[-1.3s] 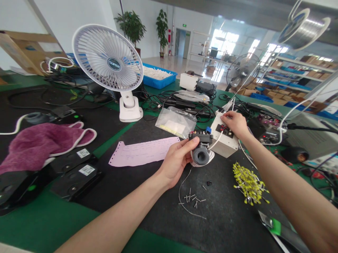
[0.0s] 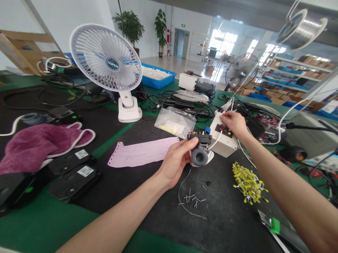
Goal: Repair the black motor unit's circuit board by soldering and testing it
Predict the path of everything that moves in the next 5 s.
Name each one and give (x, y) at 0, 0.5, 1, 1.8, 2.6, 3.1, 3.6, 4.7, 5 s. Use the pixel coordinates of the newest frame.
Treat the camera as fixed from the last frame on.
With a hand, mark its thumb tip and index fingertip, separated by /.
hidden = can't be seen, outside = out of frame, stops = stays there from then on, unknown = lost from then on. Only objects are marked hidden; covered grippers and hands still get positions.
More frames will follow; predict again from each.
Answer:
black motor unit with grey valve and white cable: (200, 145) (200, 146) (200, 146) (200, 146) (200, 147) (205, 144) (206, 148) (203, 145) (205, 143)
left hand: (197, 139)/(202, 146) (197, 139)/(202, 146) (196, 139)/(202, 146) (197, 140)/(203, 147) (198, 140)/(203, 147) (210, 156)/(204, 135) (212, 162)/(209, 136) (210, 154)/(199, 132) (208, 151)/(201, 132)

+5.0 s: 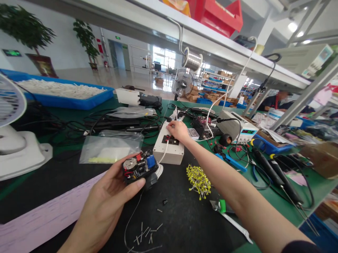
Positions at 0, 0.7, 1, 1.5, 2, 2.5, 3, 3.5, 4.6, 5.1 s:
black motor unit with grey valve and white cable: (140, 169) (110, 153) (108, 153) hidden hidden hidden outside hidden hidden hidden
small black capacitor: (165, 202) (165, 202) (165, 202) (165, 202) (180, 233) outside outside hidden hidden hidden
left hand: (143, 177)/(136, 156) (91, 160)/(103, 155) (86, 160)/(101, 154) unknown
right hand: (167, 127)/(170, 125) (168, 147)/(168, 140) (165, 147)/(168, 142) (164, 148)/(168, 142) (164, 214)/(164, 208) outside unknown

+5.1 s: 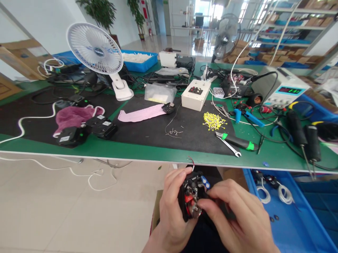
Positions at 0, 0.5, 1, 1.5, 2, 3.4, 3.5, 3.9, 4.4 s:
black motor unit with grey valve and white cable: (194, 195) (193, 197) (195, 198) (190, 192) (192, 194) (198, 200) (197, 199) (196, 194) (224, 205)
small black capacitor: hidden hidden hidden (210, 198) (212, 196) (207, 202) (209, 203) (203, 196) (233, 205)
left hand: (200, 200)/(184, 174) (201, 201)/(184, 178) (202, 203)/(184, 180) (202, 194)/(180, 172) (204, 197)/(182, 173) (212, 207)/(189, 178) (215, 210)/(189, 177) (215, 206)/(188, 175) (235, 216)/(207, 180)

